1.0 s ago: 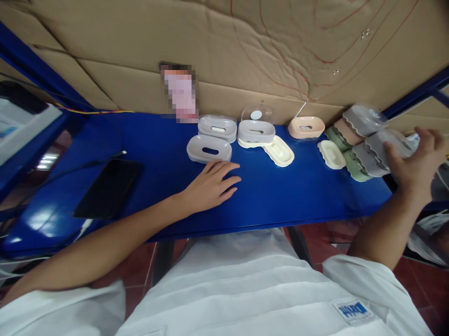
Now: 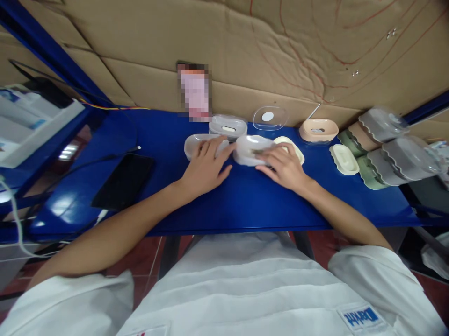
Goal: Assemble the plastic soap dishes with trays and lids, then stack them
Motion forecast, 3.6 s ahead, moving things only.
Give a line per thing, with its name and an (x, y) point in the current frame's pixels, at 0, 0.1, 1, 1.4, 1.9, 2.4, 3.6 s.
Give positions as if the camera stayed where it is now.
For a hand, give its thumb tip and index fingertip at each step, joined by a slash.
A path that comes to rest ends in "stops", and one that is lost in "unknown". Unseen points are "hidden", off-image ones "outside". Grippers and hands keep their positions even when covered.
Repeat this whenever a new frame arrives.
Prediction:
grey slotted soap dish: (253, 149) (249, 166) (251, 160) (248, 167) (249, 169) (244, 170) (243, 173)
cream oval tray: (259, 146) (259, 146) (251, 175) (244, 181) (248, 170) hidden hidden
clear lid with sticker: (270, 118) (270, 118) (270, 118) (270, 118) (270, 118) (270, 118) (244, 166)
left hand: (228, 166)/(236, 150) (237, 178)/(246, 167) (235, 172)/(243, 169) (234, 177)/(241, 173) (237, 181)/(243, 175) (238, 185)/(245, 171) (240, 188)/(240, 148)
right hand: (257, 167)/(254, 158) (254, 182)/(249, 172) (269, 169)/(269, 137) (253, 190)/(248, 164) (272, 130)/(271, 114) (252, 192)/(242, 167) (260, 183)/(244, 176)

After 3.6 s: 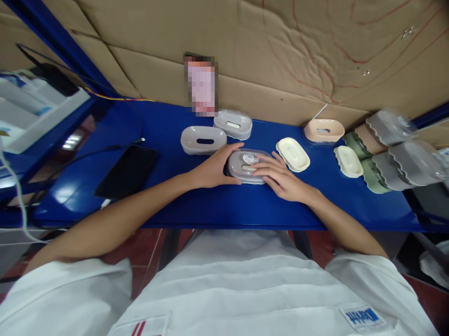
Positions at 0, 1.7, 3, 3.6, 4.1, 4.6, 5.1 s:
grey slotted soap dish: (247, 170) (254, 173) (336, 140) (340, 144) stops
peach slotted soap dish: (324, 130) (324, 130) (324, 130) (324, 130) (272, 141) (252, 157) (252, 158)
cream oval tray: (293, 154) (293, 154) (293, 154) (252, 152) (251, 161) (251, 173) (252, 172)
cream oval tray: (349, 161) (328, 163) (316, 170) (278, 175) (278, 188) stops
clear lid with sticker: (248, 162) (255, 168) (338, 137) (342, 139) stops
left hand: (242, 185)/(245, 144) (240, 186)/(250, 156) (233, 165)/(241, 155) (241, 185)/(251, 177) (236, 172)/(247, 169) (240, 174)/(249, 160) (238, 169)/(245, 162)
right hand: (263, 181)/(248, 173) (314, 140)/(313, 146) (329, 149)/(345, 137) (280, 159)/(273, 145) (276, 154)/(273, 146) (258, 175)/(247, 167) (299, 141)/(301, 129)

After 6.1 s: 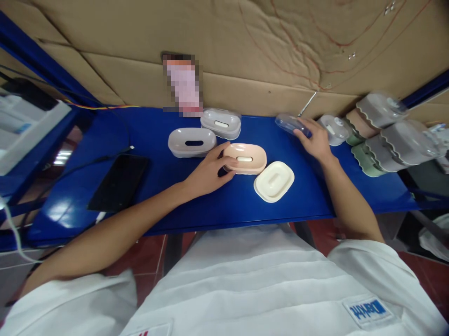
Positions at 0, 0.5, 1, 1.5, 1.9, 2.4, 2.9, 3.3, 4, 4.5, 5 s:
grey slotted soap dish: (192, 142) (192, 142) (192, 142) (192, 142) (192, 142) (192, 142) (210, 146) (231, 162) (236, 153) (237, 155) (239, 156)
peach slotted soap dish: (245, 158) (241, 159) (240, 158) (258, 147) (340, 120) stops
cream oval tray: (274, 182) (274, 182) (274, 182) (274, 182) (275, 182) (243, 172) (233, 174) (236, 186) (237, 168) (240, 157) (239, 157)
clear lid with sticker: (290, 124) (259, 142) (243, 153) (258, 142) (342, 115) (346, 117) stops
left hand: (233, 171)/(237, 163) (236, 171)/(235, 144) (237, 171)/(235, 143) (238, 171)/(240, 143) (245, 201)/(259, 195) (241, 191)/(233, 176) (219, 160)/(223, 154) (237, 178)/(248, 176) (231, 175)/(234, 151) (229, 173)/(236, 159) (228, 172)/(235, 162)
right hand: (293, 133)/(295, 120) (270, 155)/(265, 135) (256, 172)/(245, 151) (269, 159)/(262, 139) (337, 120)/(352, 108) (290, 139)/(287, 124) (248, 192)/(235, 172) (245, 195)/(238, 163) (254, 167)/(243, 158) (259, 164)/(244, 160) (252, 173)/(243, 164)

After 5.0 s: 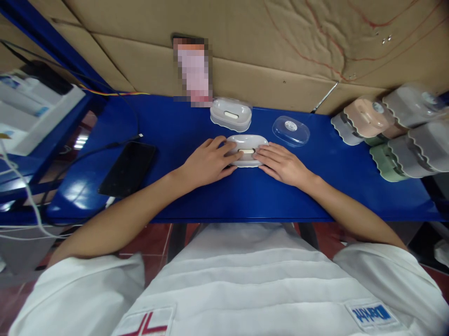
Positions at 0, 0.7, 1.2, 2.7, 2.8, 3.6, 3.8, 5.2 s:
grey slotted soap dish: (247, 150) (254, 157) (252, 158) (379, 103) (378, 103) (374, 108) stops
grey slotted soap dish: (231, 114) (231, 114) (231, 114) (231, 114) (231, 114) (250, 153) (274, 132) (247, 156)
cream oval tray: (247, 151) (254, 158) hidden hidden hidden hidden hidden hidden
cream oval tray: hidden hidden hidden (231, 116) (231, 116) (249, 172) (251, 162) (247, 158)
clear lid with sticker: (291, 130) (267, 137) (253, 151) (384, 95) stops
clear lid with sticker: hidden hidden hidden hidden hidden (236, 113) (236, 113) (272, 137)
left hand: (234, 166)/(242, 156) (239, 169)/(250, 149) (240, 169)/(248, 152) (230, 146)/(232, 126) (228, 143)/(229, 121) (244, 167)/(252, 157) (244, 175)/(246, 168) (241, 171)/(243, 139)
right hand: (259, 168)/(250, 158) (279, 149)/(271, 131) (262, 173)/(252, 154) (365, 111)/(396, 90) (355, 110)/(382, 88) (265, 163)/(259, 158) (282, 143)/(279, 141) (281, 147)/(277, 129)

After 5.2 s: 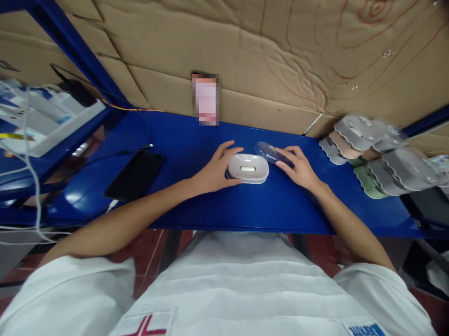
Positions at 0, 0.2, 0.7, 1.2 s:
grey slotted soap dish: (248, 168) (248, 171) (253, 171) (249, 151)
clear lid with sticker: (270, 153) (250, 166) (253, 165) (249, 144)
left hand: (241, 181)/(244, 153) (245, 184)/(249, 154) (245, 184)/(251, 162) (244, 165)/(245, 143)
right hand: (277, 162)/(274, 146) (259, 179)/(252, 160) (261, 184)/(259, 161) (285, 164)/(283, 151)

